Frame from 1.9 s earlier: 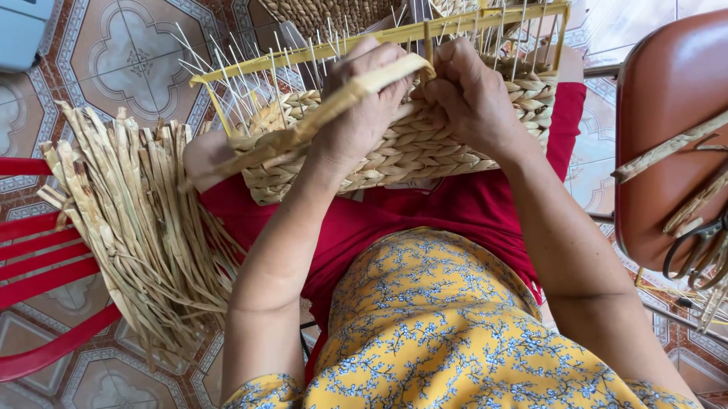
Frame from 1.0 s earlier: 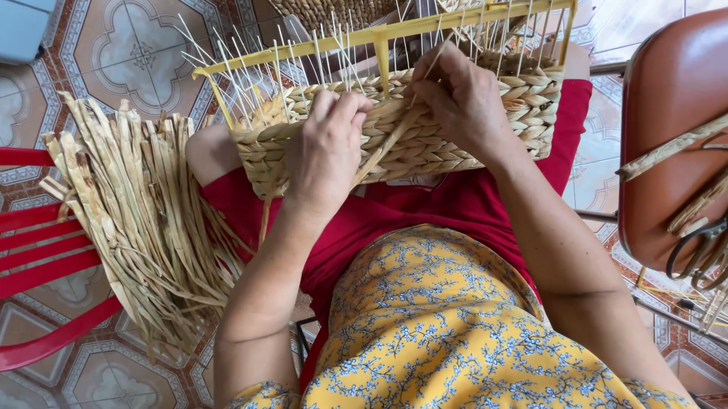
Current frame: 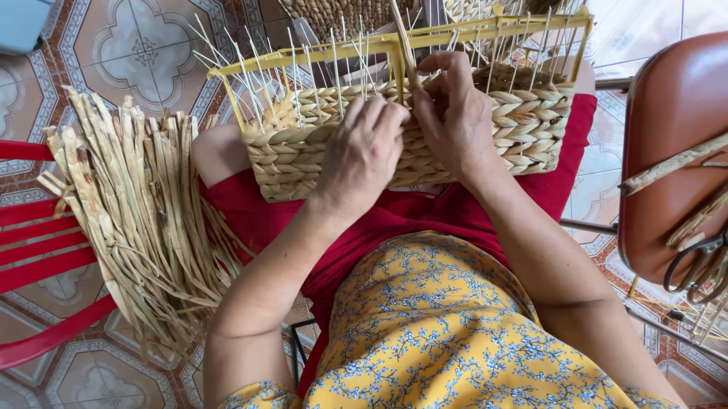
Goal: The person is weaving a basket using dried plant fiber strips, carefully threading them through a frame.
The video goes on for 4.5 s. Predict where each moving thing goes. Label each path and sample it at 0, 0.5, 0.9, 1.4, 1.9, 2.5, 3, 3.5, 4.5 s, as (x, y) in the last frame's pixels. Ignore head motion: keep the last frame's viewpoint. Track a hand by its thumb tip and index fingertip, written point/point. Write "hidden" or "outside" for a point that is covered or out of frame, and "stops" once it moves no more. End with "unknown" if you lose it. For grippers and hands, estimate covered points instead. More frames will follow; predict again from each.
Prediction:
woven basket with yellow wire frame: (407, 116) (412, 111) (409, 107) (409, 106) (411, 109) (417, 111) stops
long tapered tan fiber strip: (387, 146) (374, 174) (363, 173) (363, 173) (380, 108) (282, 108) (324, 138) (340, 170) (229, 150)
short pale fiber strip: (404, 43) (421, 31) (380, 63) (334, 104) hidden hidden (376, 157) (382, 160) (372, 141)
left hand: (400, 131)/(397, 116) (392, 70)/(394, 62) (364, 78)/(362, 74) (273, 101)/(260, 81) (370, 109)/(371, 94) (389, 101)/(375, 102) (399, 79)/(392, 80) (396, 92)/(393, 84) (372, 148)/(361, 114)
right hand: (423, 87)/(430, 66) (412, 87)/(418, 90) (418, 88)/(417, 71) (487, 70)/(478, 58) (396, 116)/(393, 82) (405, 96)/(407, 80) (419, 89)/(417, 78) (422, 83)/(418, 73) (405, 82)/(413, 68)

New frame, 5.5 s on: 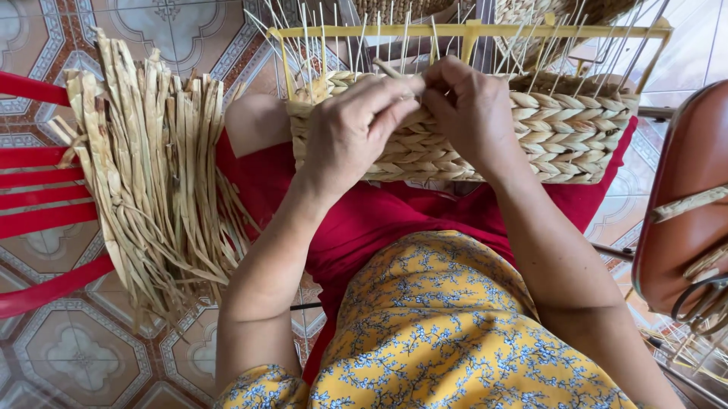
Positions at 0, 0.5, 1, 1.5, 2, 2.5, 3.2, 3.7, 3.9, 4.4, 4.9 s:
woven basket with yellow wire frame: (464, 109) (449, 110) (445, 104) (451, 101) (458, 108) (463, 109) (463, 108) (462, 106) (464, 108) (464, 110) (459, 112)
long tapered tan fiber strip: (409, 105) (380, 133) (341, 169) (341, 169) (341, 169) (344, 175) (349, 184) (414, 119) (403, 110) (370, 82) (306, 133)
short pale fiber strip: (391, 72) (442, 70) (398, 55) (398, 55) hidden hidden hidden hidden hidden hidden hidden
broad-ended straw fiber strip: hidden hidden hidden hidden hidden (285, 138) (286, 136) (288, 154) (290, 147) (342, 130) (249, 174)
left hand: (417, 109)/(411, 92) (350, 115)/(337, 110) (168, 156)/(161, 156) (156, 142)/(148, 145) (93, 95)/(112, 87) (414, 138)/(412, 119) (417, 109)/(413, 97) (407, 121)/(400, 100) (395, 138)/(400, 101) (372, 82)/(357, 64) (404, 66)/(410, 62)
right hand: (427, 87)/(429, 83) (419, 95)/(429, 83) (515, 123)/(509, 121) (509, 121)/(505, 119) (489, 118)/(480, 111) (441, 130)/(441, 117) (434, 132)/(448, 124) (428, 86)/(442, 80) (432, 73)/(448, 66) (398, 104)/(402, 92) (421, 87)/(422, 74)

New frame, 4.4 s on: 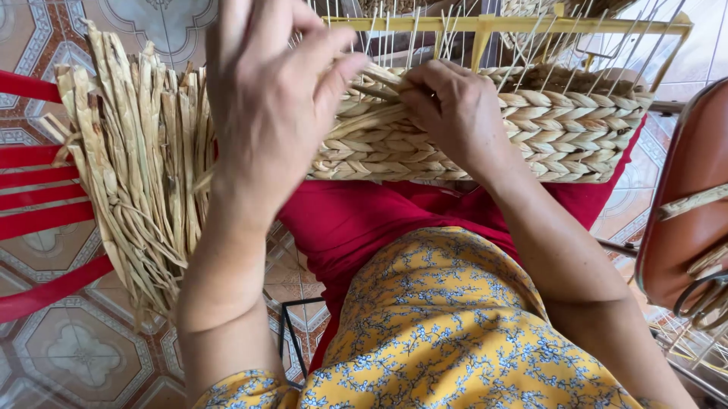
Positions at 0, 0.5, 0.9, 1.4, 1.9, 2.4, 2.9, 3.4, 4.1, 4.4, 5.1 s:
long tapered tan fiber strip: (375, 77) (311, 129) (409, 53) (267, 81) (187, 83) (386, 17) (366, 103) (373, 74) (385, 25) (351, 31) (262, 124)
broad-ended straw fiber strip: (347, 127) (253, 170) (273, 188) (268, 193) (213, 147) (248, 186) (356, 127) (362, 117) (296, 164) (312, 174) (319, 174)
left hand: (379, 78)/(364, 60) (411, 61)/(417, 57) (394, 103)/(381, 47) (383, 135)/(379, 92) (367, 95)/(362, 77) (377, 48)/(377, 57) (353, 114)/(328, 96) (335, 129)/(337, 106) (246, 59)/(277, 79) (365, 71)/(381, 56) (290, 118)/(282, 129)
right hand: (404, 101)/(409, 88) (428, 83)/(430, 70) (412, 88)/(413, 88) (414, 80)/(424, 59) (382, 102)/(383, 82) (405, 78)/(406, 66) (382, 93)/(378, 81) (389, 77)/(401, 62) (372, 96)/(376, 92) (386, 79)/(390, 68) (373, 81)/(379, 70)

